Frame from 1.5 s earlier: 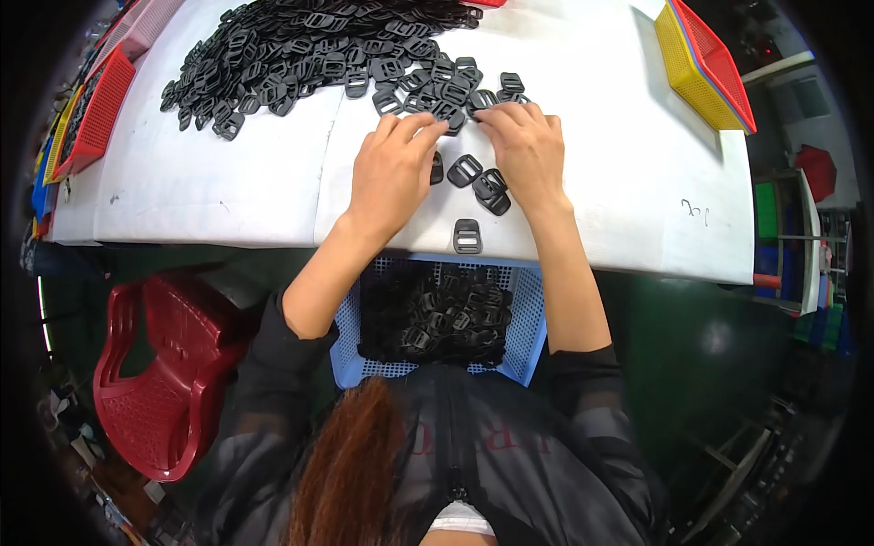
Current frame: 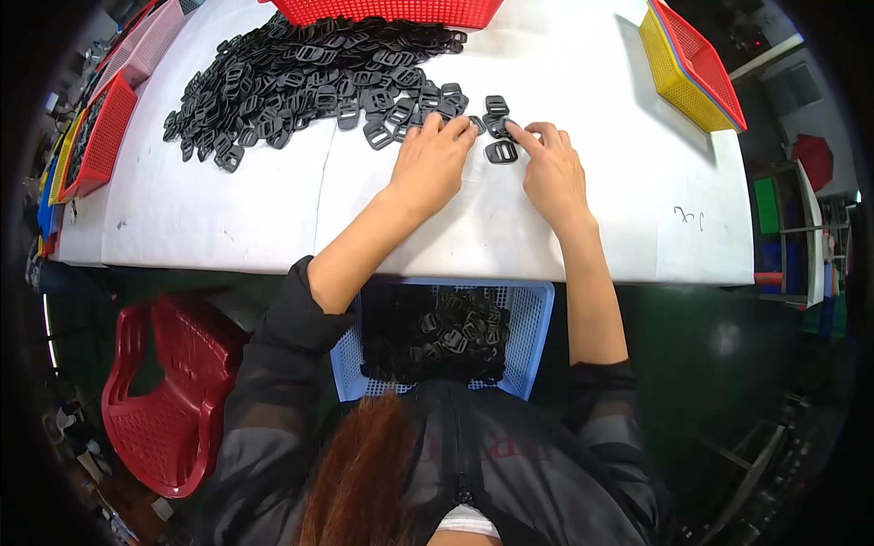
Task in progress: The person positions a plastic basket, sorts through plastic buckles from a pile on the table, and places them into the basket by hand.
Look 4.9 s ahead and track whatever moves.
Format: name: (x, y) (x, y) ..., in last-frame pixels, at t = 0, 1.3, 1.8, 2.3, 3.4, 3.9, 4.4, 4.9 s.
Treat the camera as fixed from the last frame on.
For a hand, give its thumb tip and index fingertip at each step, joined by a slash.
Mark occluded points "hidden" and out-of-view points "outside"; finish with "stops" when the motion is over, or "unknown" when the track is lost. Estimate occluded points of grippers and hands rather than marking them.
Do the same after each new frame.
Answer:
black plastic buckle: hidden hidden hidden hidden (481, 259) (458, 223) stops
black plastic buckle: hidden hidden hidden hidden hidden hidden (415, 177) (469, 167)
left hand: (457, 152)/(470, 138) (425, 161)/(421, 160) (415, 211)/(417, 193) (450, 131)/(453, 121) (417, 245)/(430, 223) (401, 169)/(401, 145) (376, 202)/(373, 171) (424, 206)/(423, 188)
right hand: (534, 158)/(516, 137) (483, 201)/(488, 189) (470, 168)/(448, 154) (497, 152)/(480, 140) (448, 296)/(441, 275) (414, 130)/(412, 103) (430, 169)/(427, 146) (477, 177)/(473, 161)

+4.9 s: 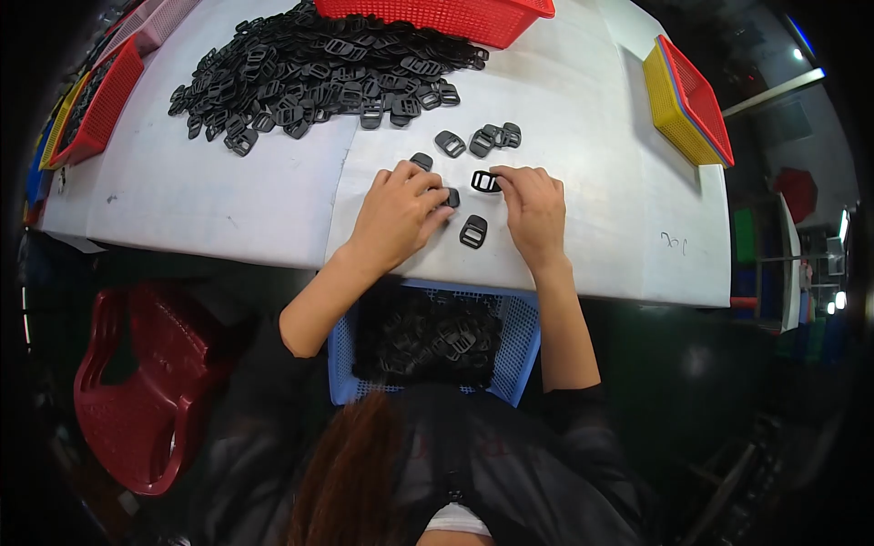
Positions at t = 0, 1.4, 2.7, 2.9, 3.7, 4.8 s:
black plastic buckle: (486, 180) (489, 199) hidden hidden hidden hidden
black plastic buckle: hidden hidden hidden hidden (466, 205) (465, 241)
left hand: (443, 212)/(444, 195) (394, 156)/(400, 139) (424, 105)/(426, 81) (431, 121)/(421, 75) (459, 233)/(466, 213) (441, 203)/(443, 176)
right hand: (494, 190)/(491, 175) (491, 160)/(491, 132) (441, 38)/(442, 34) (432, 56)/(426, 54) (498, 189)/(500, 171) (509, 175)/(508, 164)

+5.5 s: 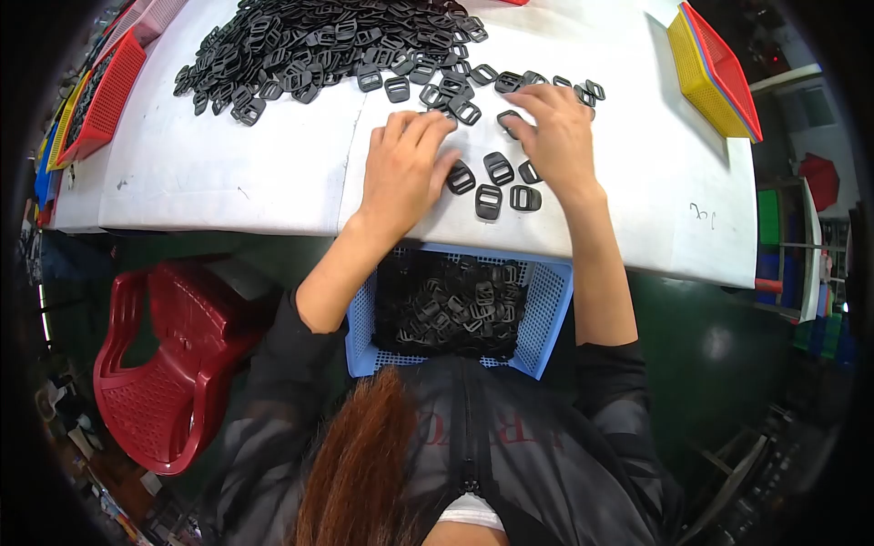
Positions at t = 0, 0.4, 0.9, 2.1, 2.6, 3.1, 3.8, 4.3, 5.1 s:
left hand: (453, 158)/(452, 129) (449, 124)/(452, 112) (406, 139)/(417, 117) (419, 158)/(430, 134) (458, 171)/(465, 135) (499, 121)/(514, 94) (480, 107)/(486, 80) (477, 160)/(487, 135) (533, 82)/(539, 76)
right hand: (501, 120)/(503, 101) (483, 114)/(482, 104) (499, 140)/(507, 119) (490, 155)/(496, 124) (487, 181)/(487, 144) (534, 147)/(534, 118) (519, 164)/(519, 144) (523, 104)/(522, 95) (559, 115)/(562, 105)

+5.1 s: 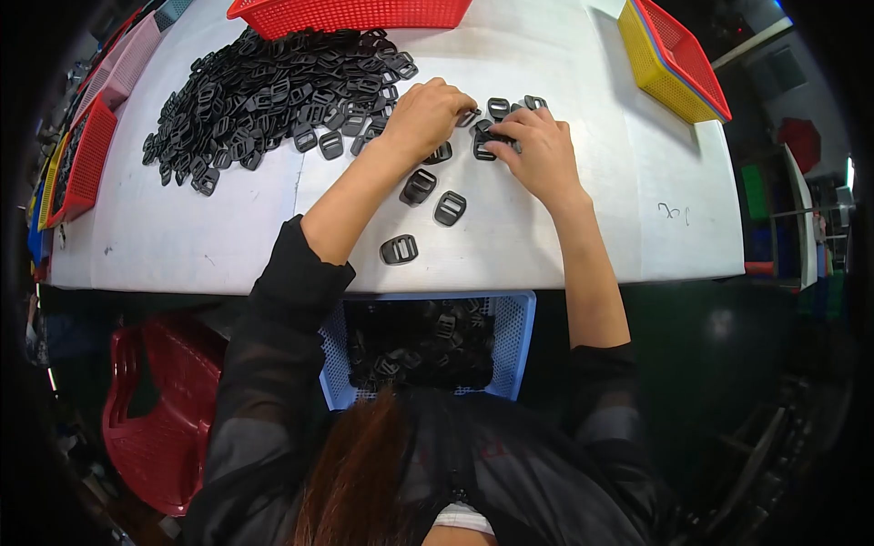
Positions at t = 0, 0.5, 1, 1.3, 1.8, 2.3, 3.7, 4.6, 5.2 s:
black plastic buckle: (418, 187) (418, 187) (408, 174) (400, 207) stops
black plastic buckle: (486, 147) (520, 218) stops
black plastic buckle: hidden (510, 146) (519, 177) stops
left hand: (463, 112)/(470, 104) (437, 130)/(442, 123) (401, 192)/(403, 173) (399, 181)/(398, 171) (471, 123)/(480, 110) (472, 96)/(474, 91) (428, 204)/(438, 183) (385, 332)/(390, 352) (375, 324)/(406, 339)
right hand: (493, 142)/(497, 130) (516, 167)/(516, 153) (528, 173)/(526, 160) (490, 167)/(487, 149) (519, 157)/(523, 138) (546, 128)/(537, 112) (502, 169)/(514, 156) (387, 274)/(391, 252) (418, 323)/(407, 310)

